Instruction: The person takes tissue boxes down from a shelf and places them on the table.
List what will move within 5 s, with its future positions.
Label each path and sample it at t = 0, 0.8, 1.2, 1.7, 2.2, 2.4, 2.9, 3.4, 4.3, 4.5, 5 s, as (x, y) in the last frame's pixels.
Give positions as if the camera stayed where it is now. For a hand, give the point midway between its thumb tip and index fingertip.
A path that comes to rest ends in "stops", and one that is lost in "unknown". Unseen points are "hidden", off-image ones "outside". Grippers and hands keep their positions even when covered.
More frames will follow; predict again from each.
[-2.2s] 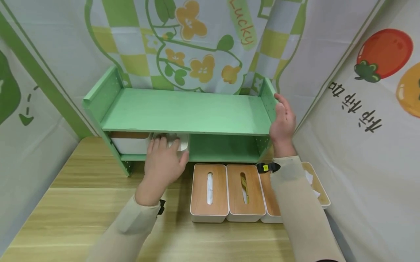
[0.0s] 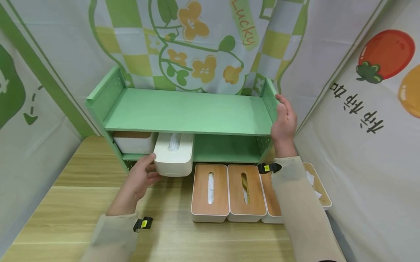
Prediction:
white tissue box with white lid: (175, 149) (173, 151) (173, 152) (171, 157) (165, 167) (162, 173) (156, 187) (158, 194) (158, 193) (162, 192) (172, 190)
left hand: (151, 154) (154, 151) (155, 155) (153, 162) (148, 175) (144, 183) (138, 194) (140, 200) (137, 194) (141, 193) (153, 191)

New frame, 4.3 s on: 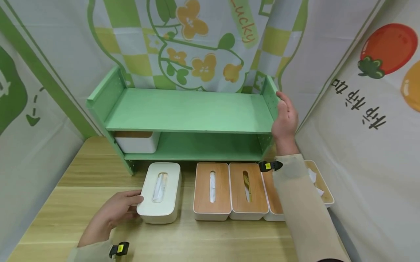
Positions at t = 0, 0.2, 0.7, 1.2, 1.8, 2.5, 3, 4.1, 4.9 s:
white tissue box with white lid: (160, 192) (164, 191) (174, 189) (178, 190) stops
left hand: (140, 194) (143, 192) (155, 190) (159, 191) (159, 192) (159, 193) (158, 193) (149, 141) (160, 143)

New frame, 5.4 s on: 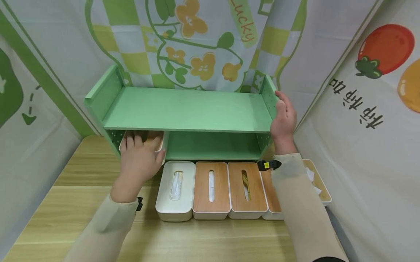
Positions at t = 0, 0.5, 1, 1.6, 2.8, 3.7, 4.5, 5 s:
white tissue box with wooden lid: (144, 142) (144, 143) (144, 145) (143, 147) (141, 151) (132, 166) (123, 182) (118, 191)
left hand: (158, 144) (156, 146) (121, 144) (120, 146) (123, 148) (114, 164) unknown

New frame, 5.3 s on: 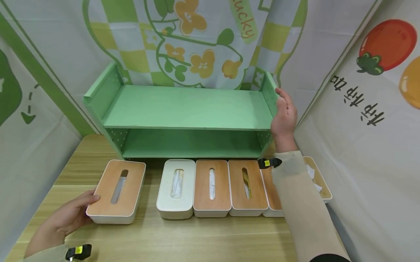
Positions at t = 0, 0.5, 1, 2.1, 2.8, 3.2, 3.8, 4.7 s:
white tissue box with wooden lid: (118, 191) (123, 191) (128, 191) (140, 189) stops
left hand: (102, 190) (102, 194) (107, 193) (121, 190) stops

